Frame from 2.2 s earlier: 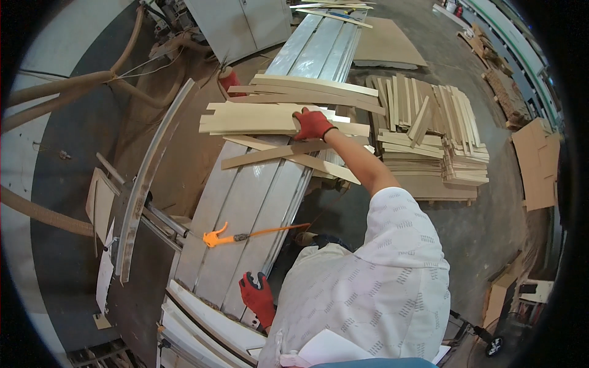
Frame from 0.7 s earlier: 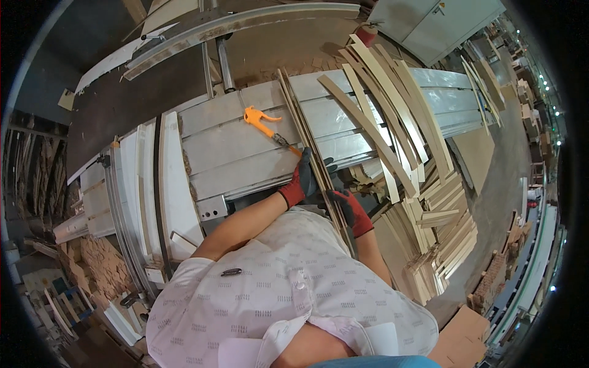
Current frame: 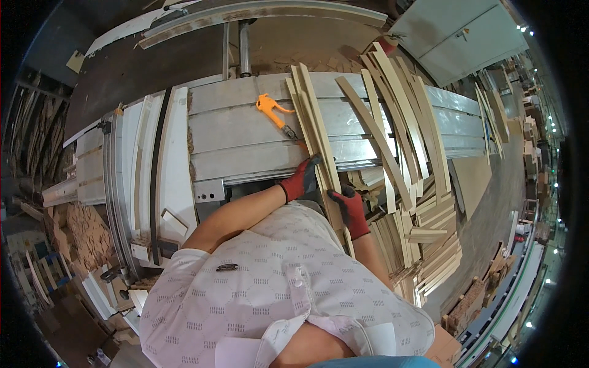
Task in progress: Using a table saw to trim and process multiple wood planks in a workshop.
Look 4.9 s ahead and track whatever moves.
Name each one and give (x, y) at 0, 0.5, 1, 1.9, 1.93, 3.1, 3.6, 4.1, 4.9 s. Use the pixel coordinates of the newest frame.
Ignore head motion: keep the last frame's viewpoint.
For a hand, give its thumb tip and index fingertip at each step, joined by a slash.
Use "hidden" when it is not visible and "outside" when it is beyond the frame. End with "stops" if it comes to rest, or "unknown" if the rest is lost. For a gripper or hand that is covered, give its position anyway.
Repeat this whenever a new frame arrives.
bundle of light wood planks: (318, 155) (315, 154) (320, 157) (297, 117) (297, 106) (89, 124) (73, 157) (78, 173) (143, 157)
single pale wood plank: hidden (333, 131) (406, 112) hidden hidden hidden hidden hidden hidden
left hand: (320, 156)/(328, 158) (313, 150)/(325, 156) (322, 155)/(327, 159) (320, 145)/(325, 140) (321, 142)/(325, 135) (165, 172)/(145, 163) (151, 177)/(135, 170) (153, 180)/(139, 184) (152, 184)/(128, 184)
right hand: (337, 191)/(333, 186) (342, 196)/(350, 185) (384, 176)/(400, 166) (320, 199)/(338, 171) (320, 196)/(338, 168) (88, 190)/(79, 166) (73, 220)/(58, 183) (90, 222)/(74, 193) (144, 91)/(145, 94)

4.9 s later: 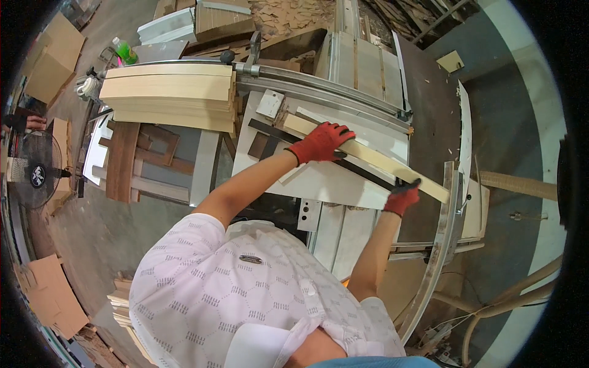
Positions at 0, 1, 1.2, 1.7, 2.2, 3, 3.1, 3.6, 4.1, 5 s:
bundle of light wood planks: (366, 156) (348, 147) (350, 144) (350, 147) (348, 146) (351, 150) (348, 149) (348, 146) (343, 142) (351, 147)
left hand: (340, 159)/(352, 135) (321, 145)/(340, 135) (321, 143)/(340, 133) (337, 149)/(351, 142) (336, 148)/(348, 140) (341, 151)/(354, 143) (336, 149)/(350, 141) (336, 148)/(351, 141) (315, 140)/(333, 114) (303, 134)/(314, 113)
right hand: (420, 179)/(415, 174) (375, 167)/(384, 164) (362, 162)/(372, 148) (362, 157)/(373, 150) (407, 175)/(410, 178) (407, 182)/(407, 182) (404, 178)/(408, 177) (363, 164)/(376, 139) (365, 166)/(376, 145) (360, 162)/(372, 144)

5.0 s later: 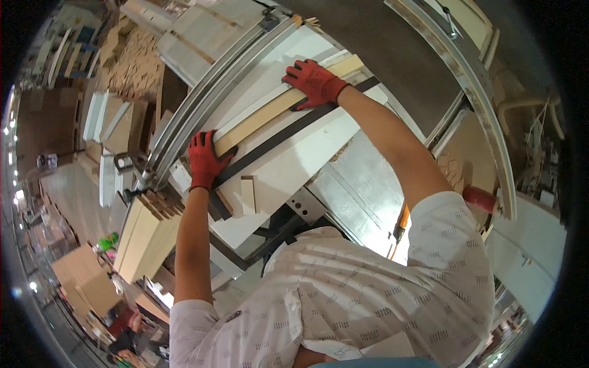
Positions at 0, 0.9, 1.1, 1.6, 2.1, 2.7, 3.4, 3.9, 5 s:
bundle of light wood planks: (274, 108) (276, 104) (274, 105) (274, 104) (272, 102) (266, 106) (255, 121) (247, 149) (328, 136)
small white spacer block: (248, 194) (248, 194) (248, 194) (248, 194) (248, 194) (248, 194) (248, 194) (248, 194) (186, 160)
sliding saw table with white jig and fence: (294, 155) (295, 155) (293, 155) (294, 155) (293, 158) (289, 158) (278, 174) stops
left hand: (231, 152)/(215, 131) (228, 152)/(211, 129) (228, 151)/(211, 129) (230, 149)/(212, 127) (232, 143)/(211, 121) (238, 138)/(217, 122) (209, 164)/(199, 132) (208, 214)/(193, 185) (202, 161)/(183, 156)
right hand: (299, 107)/(288, 79) (297, 105)/(287, 77) (297, 103)/(287, 76) (298, 103)/(287, 75) (292, 103)/(287, 70) (296, 100)/(291, 68) (272, 99)/(290, 63) (274, 102)/(273, 100) (357, 156)/(354, 125)

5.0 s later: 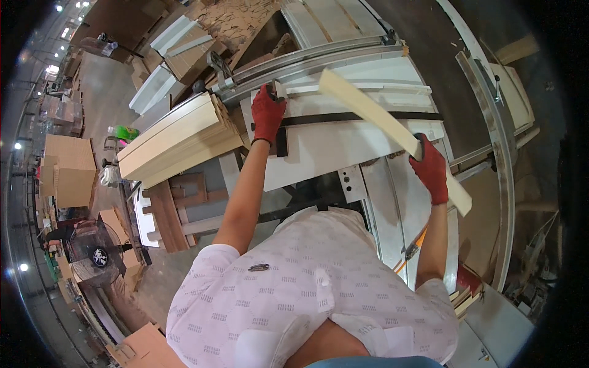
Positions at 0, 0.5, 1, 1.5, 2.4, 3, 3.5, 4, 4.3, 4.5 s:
bundle of light wood planks: (398, 133) (372, 100) (361, 100) (362, 97) (380, 102) (361, 101) (363, 104) (361, 100) stops
sliding saw table with white jig and fence: (341, 147) (341, 147) (341, 147) (341, 147) (341, 147) (341, 147) (341, 147) (341, 147) (350, 141) (354, 141)
left hand: (286, 102)/(273, 88) (282, 103)/(271, 94) (334, 113)/(337, 94) (332, 109)/(337, 89) (345, 107)/(350, 91) (346, 109)/(352, 94) (359, 108)/(365, 94) (356, 110)/(366, 95) (347, 108)/(354, 89) (328, 108)/(331, 81)
right hand: (412, 159)/(419, 135) (389, 110)/(379, 89) (387, 111)/(380, 90) (387, 107)/(381, 82) (454, 110)/(459, 111) (438, 100)/(440, 101) (443, 106)/(447, 112) (388, 108)/(387, 81) (384, 108)/(385, 84) (390, 108)/(388, 84)

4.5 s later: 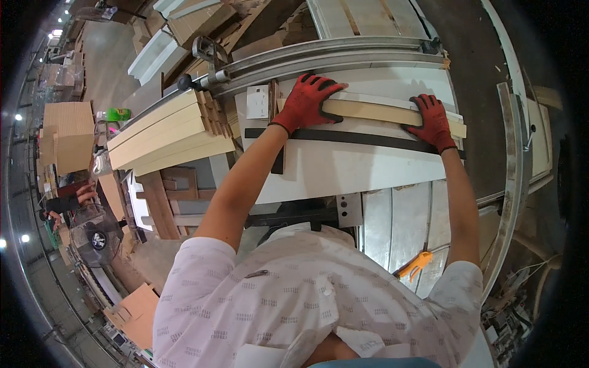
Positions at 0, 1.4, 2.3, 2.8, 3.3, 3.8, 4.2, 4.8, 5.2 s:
bundle of light wood planks: (377, 111) (381, 111) (378, 108) (379, 106) (378, 102) (384, 107) (390, 93) (387, 90) (388, 87)
orange air blow gun: (417, 264) (417, 264) (417, 264) (417, 264) (417, 264) (417, 264) (417, 264) (399, 312) (360, 320)
sliding saw table with white jig and fence: (359, 167) (368, 162) (367, 165) (367, 166) (362, 162) (361, 169) (383, 157) (373, 156) (373, 154)
left hand: (337, 119)/(348, 88) (327, 116)/(330, 87) (325, 114)/(329, 84) (326, 112)/(327, 81) (332, 107)/(330, 77) (337, 109)/(335, 80) (327, 94)/(327, 66) (320, 93)/(321, 65) (322, 90)/(322, 62)
right hand: (409, 127)/(414, 99) (400, 125)/(409, 99) (401, 123)/(411, 97) (400, 121)/(410, 93) (398, 117)/(412, 90) (396, 155)/(420, 138) (399, 261)/(418, 268) (388, 293)/(397, 289) (356, 312)/(353, 302)

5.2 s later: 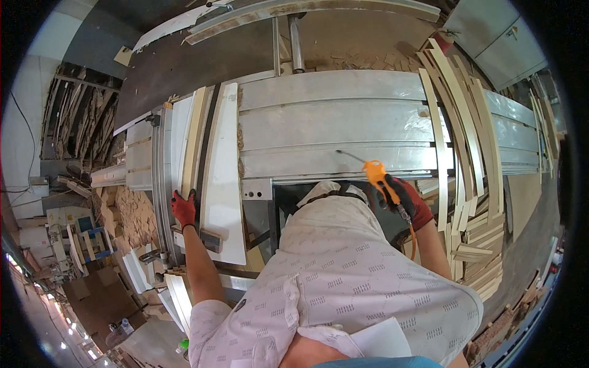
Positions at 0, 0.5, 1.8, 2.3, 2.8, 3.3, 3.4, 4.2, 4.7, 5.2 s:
bundle of light wood planks: (193, 145) (195, 151) (198, 154) (199, 159) (199, 153) (199, 152) (198, 154) (196, 166) (190, 170) (216, 191)
orange air blow gun: (379, 178) (301, 226) (212, 102) (207, 85) (210, 79) (295, 83) (279, 93) (314, 103) (315, 111) (315, 111)
sliding saw table with white jig and fence: (223, 166) (222, 168) (231, 180) stops
left hand: (192, 195)/(174, 192) (196, 195)/(177, 192) (203, 195)/(183, 193) (202, 195)/(183, 193) (203, 195)/(184, 193) (202, 192)/(182, 190) (201, 196)/(180, 194) (198, 223)/(175, 210) (190, 233)/(177, 220) (227, 272)/(204, 286)
right hand: (396, 177)/(386, 181) (324, 212)/(306, 206) (214, 97)/(216, 106) (210, 80)/(215, 86) (221, 74)/(225, 84) (308, 80)/(308, 111) (291, 79)/(290, 114) (320, 106)/(316, 84) (205, 147)/(208, 153) (209, 171)/(210, 180)

